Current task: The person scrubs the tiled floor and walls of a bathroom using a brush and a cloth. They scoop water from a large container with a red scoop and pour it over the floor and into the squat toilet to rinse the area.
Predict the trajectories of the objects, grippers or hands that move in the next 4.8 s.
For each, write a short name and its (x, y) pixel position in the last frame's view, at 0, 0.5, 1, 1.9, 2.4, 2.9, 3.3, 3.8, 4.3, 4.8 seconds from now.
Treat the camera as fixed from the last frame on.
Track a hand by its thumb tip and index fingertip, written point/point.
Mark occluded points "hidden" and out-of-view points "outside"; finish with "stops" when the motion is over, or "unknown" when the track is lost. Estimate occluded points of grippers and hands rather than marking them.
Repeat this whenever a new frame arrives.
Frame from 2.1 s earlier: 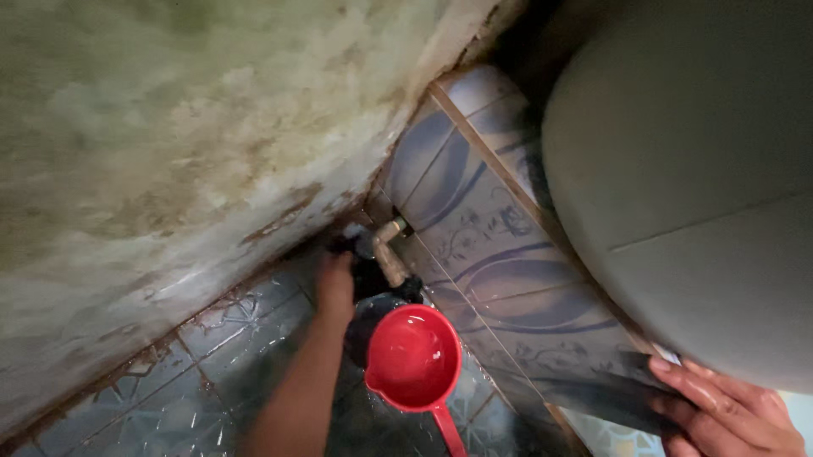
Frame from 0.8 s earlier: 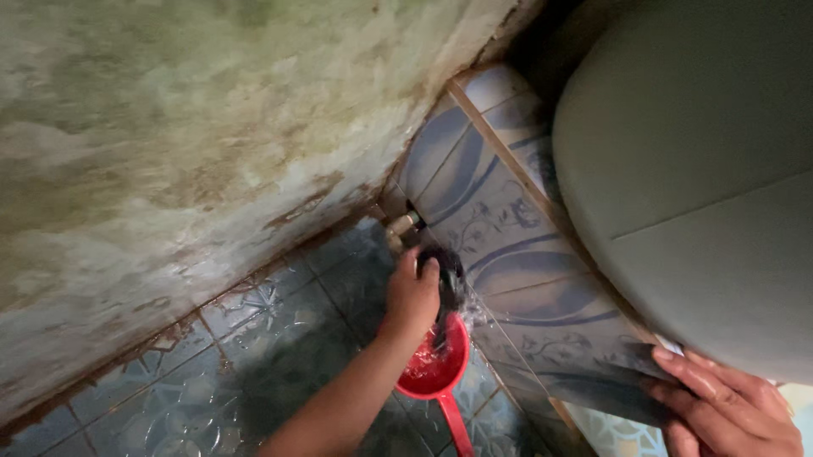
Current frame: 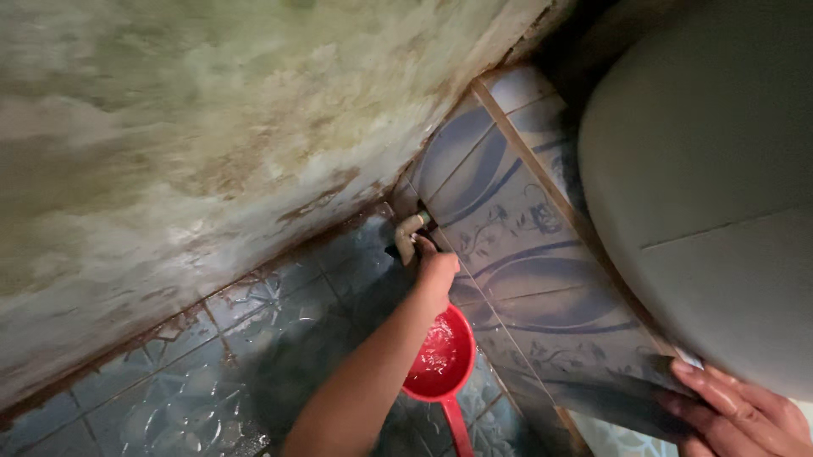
black cleaning cloth: (417, 248) (417, 247) (419, 244) (438, 347) (422, 208) (379, 223) (390, 218) (368, 216) (353, 237) (371, 203)
left hand: (458, 267)/(429, 239) (459, 266)/(430, 240) (453, 259)/(436, 238) (423, 361)/(422, 344) (413, 226)/(407, 208) (362, 241)/(356, 235) (379, 254)/(372, 221) (358, 218)/(350, 211) (363, 286)/(352, 250) (378, 224)/(380, 217)
right hand: (683, 422)/(683, 403) (697, 411)/(681, 395) (688, 422)/(669, 402) (674, 421)/(659, 406) (686, 434)/(683, 409) (687, 415)/(680, 379) (686, 407)/(671, 381) (673, 419)/(672, 390) (675, 424)/(668, 384) (674, 412)/(665, 385)

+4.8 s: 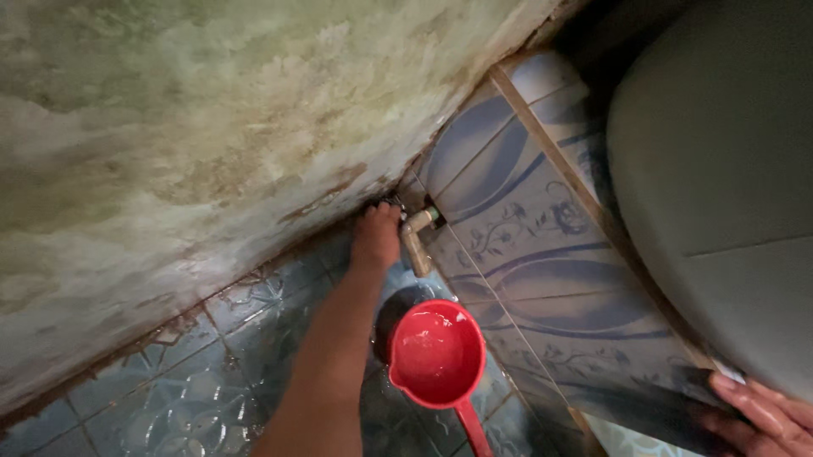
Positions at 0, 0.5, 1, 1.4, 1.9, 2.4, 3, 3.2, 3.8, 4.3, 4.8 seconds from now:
red plastic water scoop: (437, 355) (437, 355) (437, 355) (437, 355) (437, 355) (437, 355) (437, 355) (437, 355) (437, 355) (437, 355) (455, 336)
black cleaning cloth: (385, 206) (372, 209) (374, 205) (369, 214) (373, 203) (358, 209) (372, 239) (415, 271) (393, 262) (369, 285) (475, 337)
left hand: (393, 227)/(395, 220) (401, 227)/(387, 198) (396, 228)/(391, 221) (382, 259)/(382, 251) (390, 230)/(386, 215) (389, 247)/(385, 219) (401, 263)/(409, 245) (416, 290)/(426, 278) (394, 289)/(400, 269) (377, 290)/(365, 280) (425, 324)/(410, 313)
right hand: (715, 432)/(706, 402) (711, 425)/(704, 396) (708, 427)/(701, 399) (702, 426)/(695, 398) (701, 425)/(694, 398) (704, 428)/(696, 400) (710, 447)/(706, 418) (711, 449)/(715, 429) outside/(709, 456) outside/(509, 436) (456, 357)/(476, 317)

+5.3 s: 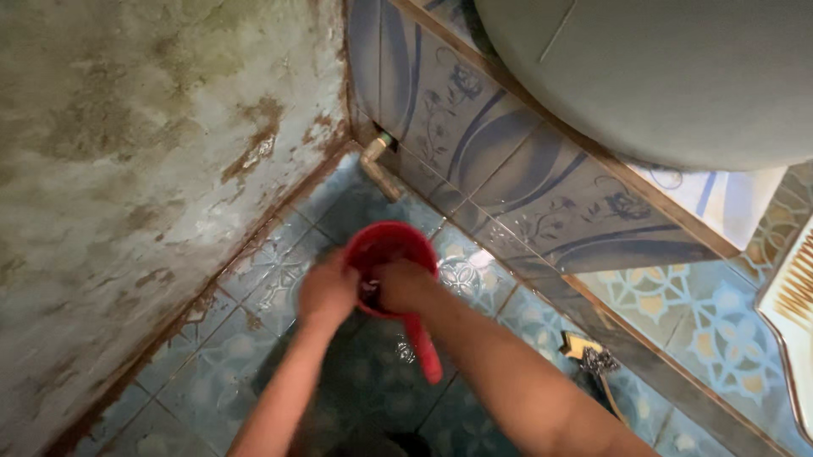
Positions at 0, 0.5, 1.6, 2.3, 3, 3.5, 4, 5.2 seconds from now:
red plastic water scoop: (389, 269) (379, 279) (391, 295) (393, 286) (404, 284) (410, 291) (410, 290) (446, 331)
black cleaning cloth: (372, 287) (384, 272) (429, 247) (516, 292) (505, 294) (546, 358) (499, 284) (472, 307)
yellow scrub brush: (589, 354) (589, 354) (589, 354) (592, 350) (592, 417) stops
left hand: (351, 268)/(345, 257) (345, 268)/(340, 261) (353, 272)/(354, 261) (368, 264)/(360, 256) (390, 258)/(380, 245) (401, 265)/(386, 250) (401, 268)/(388, 251) (439, 299)/(435, 287)
right hand: (376, 295)/(376, 280) (396, 271)/(398, 257) (441, 281)/(438, 248) (549, 337)/(546, 314) (503, 326)/(504, 294) (555, 362)/(560, 351) (493, 315)/(486, 289) (483, 336)/(481, 299)

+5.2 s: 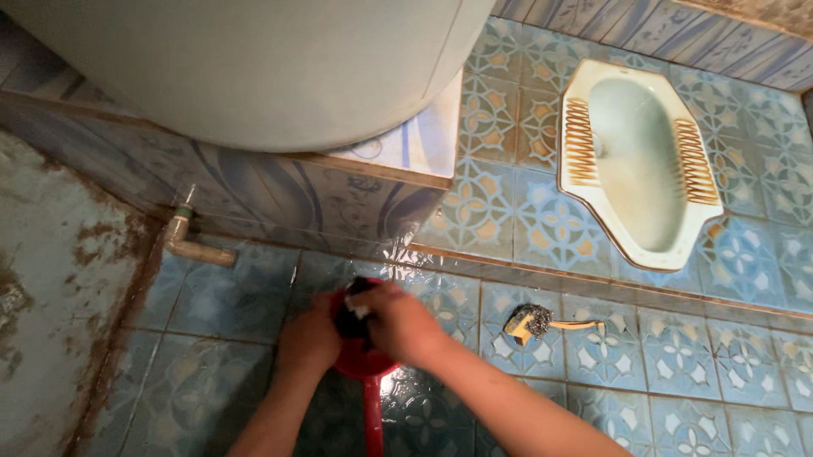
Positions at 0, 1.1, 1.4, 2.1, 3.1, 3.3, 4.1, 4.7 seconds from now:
red plastic water scoop: (363, 336) (371, 327) (369, 328) (373, 328) (365, 329) (373, 329) (370, 331) (374, 323)
black cleaning cloth: (354, 311) (357, 318) (416, 276) (398, 271) (449, 235) (455, 236) (518, 254) (445, 271)
left hand: (331, 317)/(324, 307) (332, 314)/(325, 302) (327, 315)/(322, 303) (333, 318)/(322, 305) (334, 317)/(323, 306) (335, 318)/(322, 307) (333, 319)/(322, 306) (347, 299)/(332, 284)
right hand: (380, 330)/(359, 298) (349, 344)/(348, 326) (422, 292)/(425, 268) (401, 302)/(388, 280) (464, 270)/(452, 254) (459, 268)/(456, 252) (514, 274)/(509, 248) (440, 275)/(440, 253)

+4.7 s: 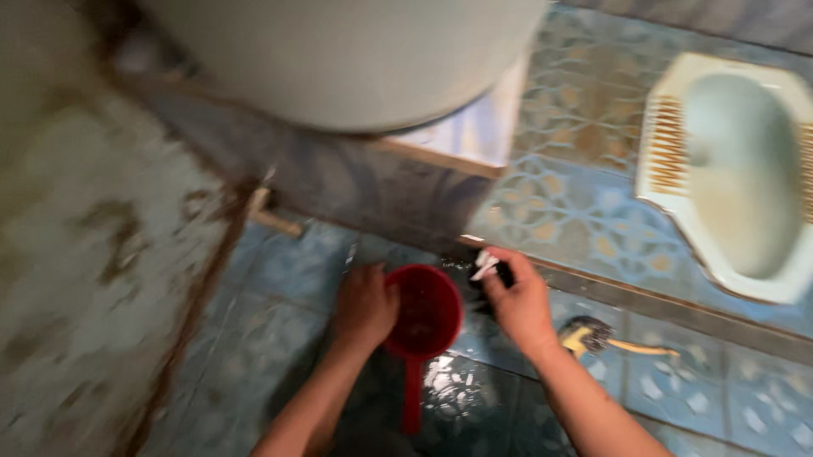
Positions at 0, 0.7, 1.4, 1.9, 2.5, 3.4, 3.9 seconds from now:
red plastic water scoop: (418, 312) (425, 330) (255, 315) (259, 306) (261, 309) (252, 312) (244, 310)
black cleaning cloth: (490, 272) (428, 334) (232, 330) (225, 291) (219, 254) (223, 243) (222, 248)
left hand: (396, 286)/(385, 270) (420, 323)/(423, 317) (233, 337)/(219, 327) (267, 304)/(266, 295) (242, 262)/(245, 258) (229, 261)/(234, 248) (230, 274)/(230, 246)
right hand: (485, 275)/(487, 254) (418, 388)/(410, 393) (281, 343)/(298, 346) (289, 329)/(307, 331) (285, 327)/(306, 331) (278, 329)/(298, 333) (275, 329)/(294, 334)

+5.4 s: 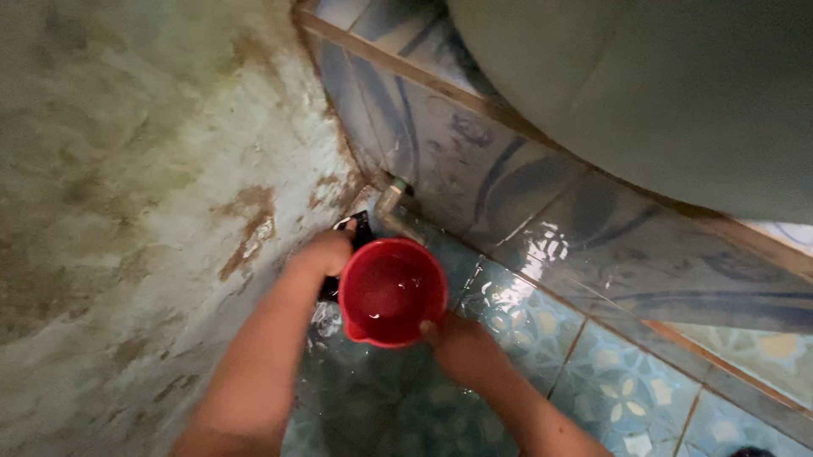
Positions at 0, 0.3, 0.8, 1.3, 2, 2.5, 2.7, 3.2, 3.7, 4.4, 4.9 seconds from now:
red plastic water scoop: (393, 293) (396, 292) (402, 286) (409, 280) (412, 285) (423, 274) (423, 276) (387, 293) (381, 297) (383, 288) (383, 284)
black cleaning cloth: (352, 235) (356, 228) (371, 214) (380, 199) (324, 316) (332, 298) (350, 263) (335, 247) (260, 386) (211, 444) outside
left hand: (351, 253)/(353, 219) (351, 254)/(352, 224) (360, 229)/(365, 205) (369, 218)/(372, 196) (303, 349)/(300, 310) (339, 321)/(319, 287) (346, 286)/(337, 250) (346, 298)/(345, 259) (266, 428)/(246, 396) outside/(204, 451) outside
right hand: (424, 324)/(432, 329) (429, 321)/(435, 325) (434, 327)/(437, 317) (439, 313)/(444, 324) (443, 309)/(453, 316) (452, 303)/(460, 314) (453, 305)/(463, 319) (420, 320)/(430, 323) (413, 322)/(426, 328) (418, 312)/(441, 344) (417, 310)/(440, 339)

